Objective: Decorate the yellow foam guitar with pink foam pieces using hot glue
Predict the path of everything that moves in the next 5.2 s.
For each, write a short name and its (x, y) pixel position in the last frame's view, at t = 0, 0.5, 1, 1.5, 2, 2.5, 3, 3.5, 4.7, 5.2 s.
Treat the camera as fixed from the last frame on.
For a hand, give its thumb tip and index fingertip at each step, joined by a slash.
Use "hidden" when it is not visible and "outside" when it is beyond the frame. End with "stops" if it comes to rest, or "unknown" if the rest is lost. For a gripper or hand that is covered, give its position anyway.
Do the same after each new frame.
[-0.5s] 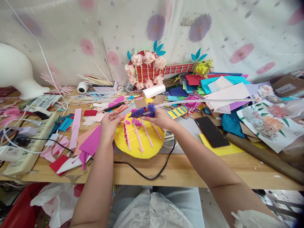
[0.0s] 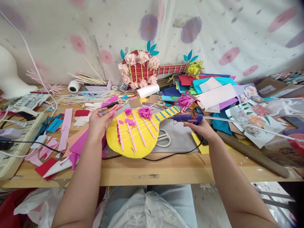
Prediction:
blue hot glue gun: (189, 118) (182, 122) stops
small pink foam petal: (114, 111) (118, 110) (124, 109) (125, 109) (126, 111) (128, 111) (127, 112) (127, 109) (128, 113) (127, 114)
left hand: (114, 112)/(107, 109) (118, 110)/(111, 107) (124, 110)/(118, 107) (126, 108)/(118, 105) (127, 110)/(119, 104) (127, 109)/(117, 105) (131, 114)/(123, 109) (129, 109)/(120, 106) (123, 115)/(121, 112) (122, 118)/(122, 113)
right hand: (183, 123)/(184, 122) (177, 126)/(179, 126) (169, 134)/(173, 135) (123, 109)/(128, 110) (127, 111)/(129, 110) (129, 110)/(139, 107) (134, 109)/(142, 106) (128, 111)/(130, 113) (130, 119)/(131, 115) (129, 120)/(128, 116)

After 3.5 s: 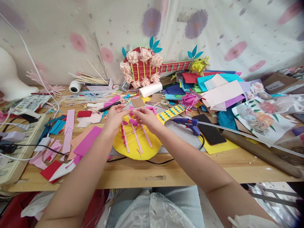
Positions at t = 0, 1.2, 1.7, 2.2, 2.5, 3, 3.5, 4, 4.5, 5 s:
left hand: (133, 110)/(123, 106) (126, 116)/(124, 112) (126, 118)/(125, 113) (126, 118)/(126, 113) (126, 118)/(126, 114) (126, 118)/(127, 114) (126, 118)/(127, 114) (126, 117)/(126, 113) (130, 118)/(130, 103) (129, 117)/(133, 102)
right hand: (132, 111)/(134, 113) (133, 120)/(135, 115) (133, 121)/(131, 117) (132, 123)/(132, 119) (133, 120)/(132, 120) (133, 119)/(137, 122) (133, 120)/(134, 119) (131, 115)/(133, 118) (135, 115)/(134, 119) (134, 116)/(134, 122)

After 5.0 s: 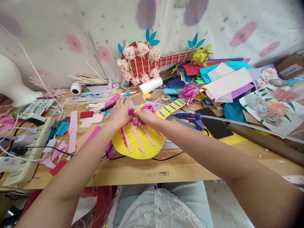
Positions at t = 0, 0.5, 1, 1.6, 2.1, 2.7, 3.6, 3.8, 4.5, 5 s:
small pink foam petal: hidden hidden hidden (135, 123) (134, 122) (130, 113) (129, 113) (132, 112) (134, 115) (132, 116)
left hand: (130, 115)/(132, 99) (131, 116)/(129, 101) (131, 116)/(131, 100) (115, 108)/(113, 104) (110, 115)/(110, 111) (132, 116)/(126, 109) (132, 116)/(125, 112) (133, 112)/(136, 114) (135, 115)/(127, 112) (133, 117)/(124, 113)
right hand: (134, 114)/(134, 119) (133, 113)/(133, 118) (136, 115)/(135, 118) (144, 119)/(142, 118) (136, 122)/(135, 123) (130, 110)/(135, 113) (128, 110)/(133, 112) (131, 109)/(136, 111) (182, 131)/(185, 133) (184, 122)/(188, 121)

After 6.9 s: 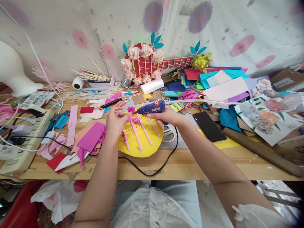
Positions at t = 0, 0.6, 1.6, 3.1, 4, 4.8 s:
blue hot glue gun: (153, 108) (153, 107) (196, 118) (187, 118) stops
small pink foam petal: (131, 114) (131, 114) (122, 107) (130, 103) (133, 105) (132, 110)
left hand: (130, 114)/(123, 109) (131, 115)/(123, 109) (122, 107)/(114, 104) (132, 100)/(126, 94) (135, 111)/(136, 100) (133, 109)/(133, 103)
right hand: (147, 117)/(147, 112) (147, 116)/(147, 112) (188, 124)/(190, 122) (132, 101)/(135, 101) (141, 112)/(140, 108) (133, 120)/(135, 116)

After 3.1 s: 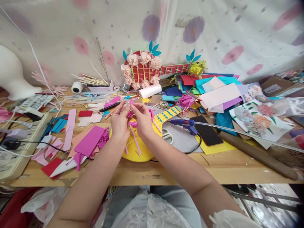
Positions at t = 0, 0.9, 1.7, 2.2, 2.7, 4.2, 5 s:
small pink foam petal: (129, 108) (132, 109) (131, 114) stops
left hand: (132, 104)/(126, 99) (134, 115)/(135, 104) (132, 113)/(132, 108) (125, 114)/(127, 108) (126, 116)/(128, 108) (131, 119)/(133, 107) (125, 111)/(125, 113)
right hand: (131, 105)/(134, 106) (140, 116)/(139, 112) (132, 123)/(134, 120) (131, 123)/(129, 120) (129, 120)/(128, 116) (132, 119)/(135, 114) (143, 122)/(144, 124)

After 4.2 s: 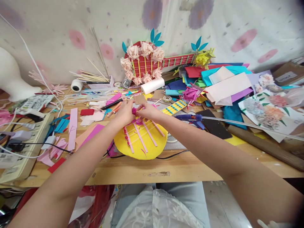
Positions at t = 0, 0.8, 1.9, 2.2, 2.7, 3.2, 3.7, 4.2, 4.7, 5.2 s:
blue hot glue gun: (191, 118) (191, 118) (191, 118) (191, 118) (191, 118) (191, 118) (191, 118) (191, 118) (176, 108) (167, 107)
small pink foam petal: hidden (139, 123) (133, 114) (134, 114) (134, 113) (136, 110) (134, 110) (144, 112) (146, 114) (144, 114)
left hand: (134, 116)/(136, 103) (128, 107)/(127, 110) (139, 119)/(131, 112) (137, 119)/(132, 113) (133, 114)/(130, 106) (139, 112)/(136, 110) (136, 108)/(132, 107) (148, 115)/(143, 110) (151, 116)/(143, 109) (148, 116)/(141, 108)
right hand: (136, 116)/(138, 111) (147, 118)/(148, 121) (134, 114)/(135, 111) (137, 116)/(138, 112) (138, 112)/(139, 109) (133, 113)/(134, 110) (190, 130)/(194, 133) (188, 123)/(188, 121) (170, 114)/(174, 117) (163, 115)/(165, 115)

